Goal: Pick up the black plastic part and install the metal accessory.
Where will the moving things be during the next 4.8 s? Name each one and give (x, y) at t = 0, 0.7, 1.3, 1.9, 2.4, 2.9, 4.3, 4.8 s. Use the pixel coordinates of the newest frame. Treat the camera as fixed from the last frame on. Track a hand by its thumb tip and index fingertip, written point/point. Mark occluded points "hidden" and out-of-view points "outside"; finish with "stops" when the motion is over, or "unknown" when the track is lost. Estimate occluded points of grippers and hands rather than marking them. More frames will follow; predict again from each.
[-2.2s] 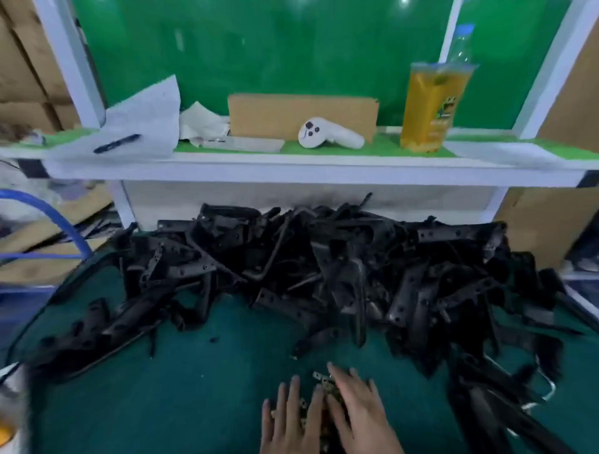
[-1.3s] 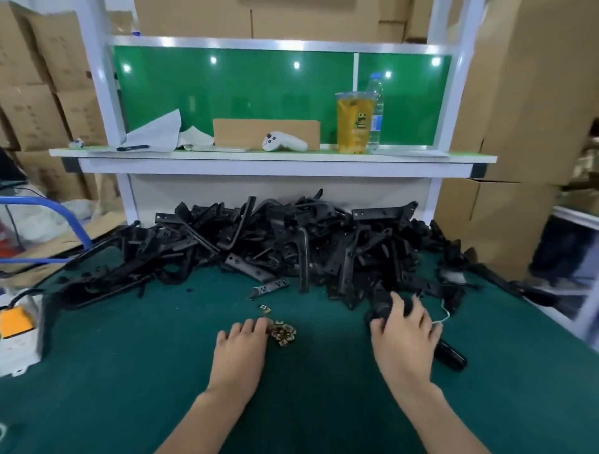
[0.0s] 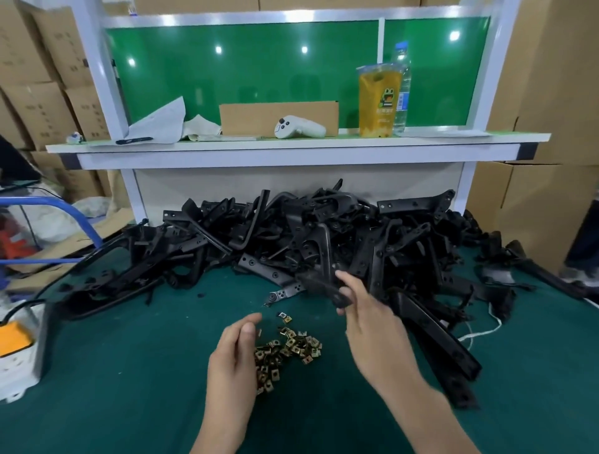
black plastic bracket: (332, 290) (319, 305) (322, 307) (338, 312) (347, 308) (319, 310) (341, 314) (311, 346)
small brass clip: hidden (285, 329) (293, 334) (274, 330) (222, 315) (256, 320) (264, 321) (287, 334)
left hand: (247, 324)/(264, 316) (286, 337)/(289, 328) (291, 336)/(294, 336) (272, 334)/(277, 332) (217, 320)/(223, 308) (244, 322)/(262, 315) (255, 325)/(260, 312) (281, 334)/(287, 324)
right hand: (345, 294)/(335, 267) (288, 328)/(298, 320) (296, 325)/(303, 319) (314, 320)/(316, 309) (331, 324)/(338, 320) (327, 319)/(321, 288) (332, 320)/(321, 297) (312, 336)/(337, 376)

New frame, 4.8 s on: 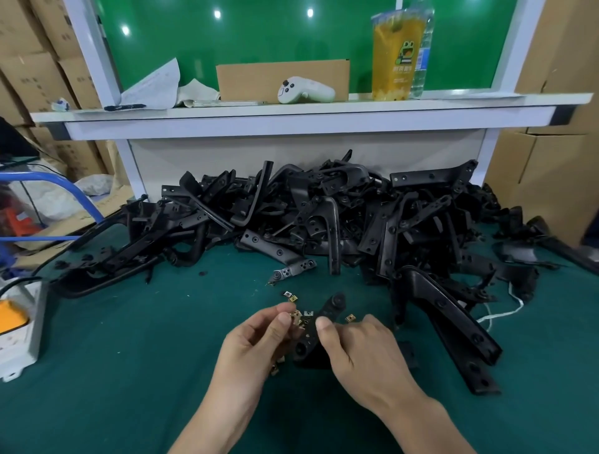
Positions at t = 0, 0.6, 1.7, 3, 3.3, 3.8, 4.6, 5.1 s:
black plastic bracket: (320, 330) (311, 332) (309, 329) (323, 319) stops
small brass clip: (294, 316) (302, 320) (305, 321) (332, 306) stops
left hand: (287, 317)/(294, 305) (295, 319)/(302, 310) (291, 322)/(302, 313) (271, 329)/(270, 324) (265, 312)/(266, 322) (235, 301)/(238, 306) (233, 300)/(245, 295) (236, 297)/(247, 290)
right hand: (322, 319)/(348, 361) (296, 340)/(312, 354) (294, 350)/(297, 345) (319, 330)/(320, 326) (320, 328)/(321, 326) (320, 326)/(317, 322) stops

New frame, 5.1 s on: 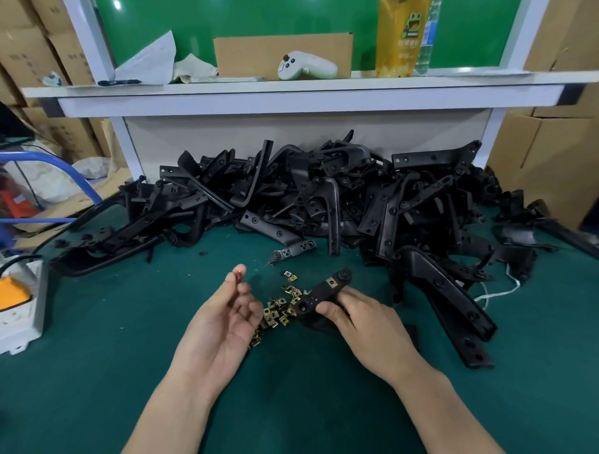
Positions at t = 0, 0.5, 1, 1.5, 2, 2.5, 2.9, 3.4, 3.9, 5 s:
black plastic bracket: (321, 295) (321, 295) (318, 299) (317, 299) (313, 304) (313, 305) (314, 300) (314, 297) stops
small brass clip: (331, 282) (331, 282) (326, 286) (326, 286) (322, 292) (320, 293) (321, 290) (323, 286) stops
small brass clip: (238, 277) (245, 274) (240, 278) (278, 295) (293, 300) (293, 302) (294, 301) (298, 299) stops
left hand: (237, 274)/(247, 268) (243, 275)/(255, 268) (243, 278)/(252, 270) (268, 291)/(280, 284) (284, 298)/(298, 297) (284, 298)/(298, 297) (294, 305)/(300, 294) (305, 318)/(299, 290) (305, 317)/(301, 296) (304, 317)/(300, 295)
right hand: (321, 301)/(316, 298) (320, 301)/(315, 300) (314, 305)/(310, 304) (315, 307)/(311, 306) (311, 315)/(310, 313) (308, 317)/(312, 305) (310, 315)/(309, 309) (312, 309)/(320, 312) (314, 308)/(316, 309) (312, 302)/(329, 255)

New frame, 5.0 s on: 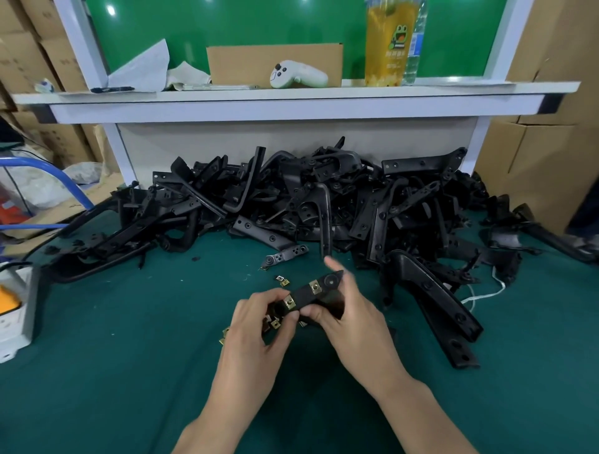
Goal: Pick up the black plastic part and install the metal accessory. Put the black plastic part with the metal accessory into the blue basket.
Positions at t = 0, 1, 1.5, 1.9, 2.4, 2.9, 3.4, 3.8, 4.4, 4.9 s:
black plastic bracket: (305, 297) (310, 303) (297, 276) (294, 275) (297, 290) (330, 316) (438, 320) (403, 298) outside hidden
small brass clip: (315, 286) (321, 293) (317, 288) (314, 283) (309, 276) (337, 299) (389, 307) (448, 317) hidden hidden
small brass clip: (289, 302) (294, 307) (289, 301) (285, 297) (279, 290) (311, 311) hidden hidden hidden hidden
left hand: (295, 320)/(291, 298) (300, 321)/(299, 300) (278, 313)/(272, 298) (278, 304)/(270, 293) (283, 305)/(279, 288) (321, 326)/(310, 307) (424, 358)/(425, 330) (387, 345)/(413, 343) outside (403, 372)/(362, 322)
right hand: (303, 305)/(320, 259) (313, 307)/(312, 292) (301, 307)/(298, 305) (297, 303)/(298, 294) (305, 294)/(323, 245) (336, 301)/(343, 271) (435, 314)/(422, 278) (452, 322)/(440, 279) outside (504, 319)/(525, 277)

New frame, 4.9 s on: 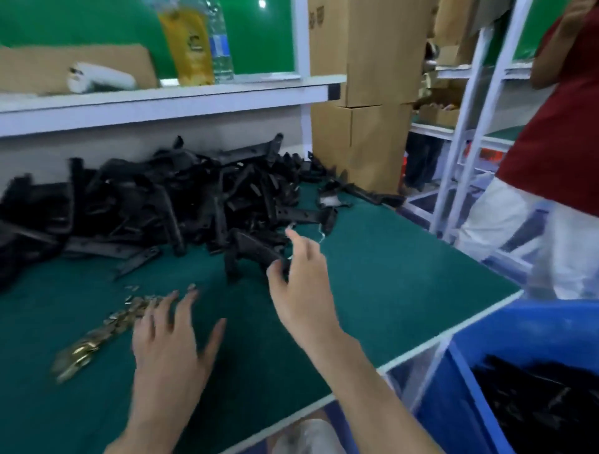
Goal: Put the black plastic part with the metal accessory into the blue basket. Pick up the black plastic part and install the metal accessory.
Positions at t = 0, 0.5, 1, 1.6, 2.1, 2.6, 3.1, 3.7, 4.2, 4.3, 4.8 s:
black plastic bracket: (256, 251) (256, 251) (255, 250) (167, 268) (165, 268) (166, 259) (172, 244) (160, 247) (154, 269) (154, 268) (136, 249)
small brass clip: hidden hidden hidden (101, 284) (98, 282) (111, 277) (97, 276) (94, 274) (114, 274) (115, 274) (94, 270)
left hand: (222, 326)/(191, 299) (152, 306)/(133, 286) (130, 301)/(133, 299) (97, 292)/(100, 276) (96, 285)/(99, 272) (108, 281)/(114, 265) (77, 273)/(112, 282) (88, 279)/(100, 270) (107, 281)/(118, 269) (107, 280)/(120, 270) (96, 274)/(103, 270)
right hand: (275, 258)/(288, 224) (183, 269)/(181, 242) (228, 247)/(241, 222) (165, 290)/(157, 258) (131, 279)/(165, 234) (133, 270)/(166, 229) (171, 238)/(166, 231) (153, 231)/(159, 229) (151, 243)/(154, 258) (151, 243)/(154, 255) (134, 245)/(148, 216)

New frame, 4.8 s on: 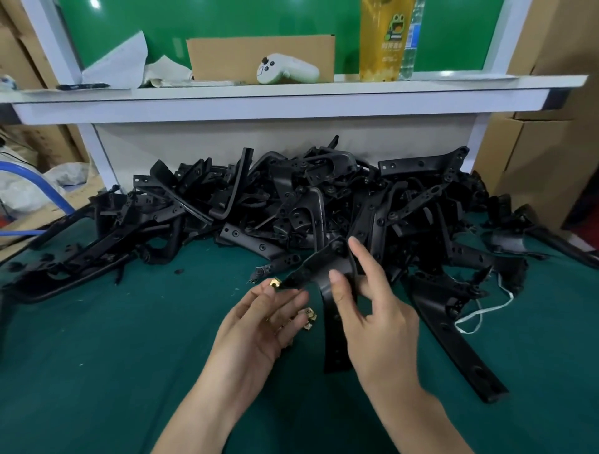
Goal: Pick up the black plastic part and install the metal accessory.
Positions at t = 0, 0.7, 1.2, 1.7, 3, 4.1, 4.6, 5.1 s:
black plastic bracket: (329, 276) (301, 305) (310, 303) (307, 304) (294, 316) (288, 311) (294, 308) (337, 284)
small brass clip: (274, 283) (249, 279) (280, 289) (279, 292) (274, 296) (277, 296) (287, 292) (334, 266)
left hand: (275, 288)/(283, 285) (250, 283)/(259, 284) (277, 290)/(296, 288) (278, 292)/(297, 293) (290, 298)/(301, 312) (299, 308)/(284, 328) (294, 301)/(293, 316) (291, 330)/(283, 316)
right hand: (337, 275)/(350, 239) (291, 332)/(314, 322) (301, 317)/(321, 320) (304, 314)/(322, 322) (284, 352)/(296, 325) (281, 347)/(299, 267) (279, 339)/(309, 260) (301, 310)/(358, 245)

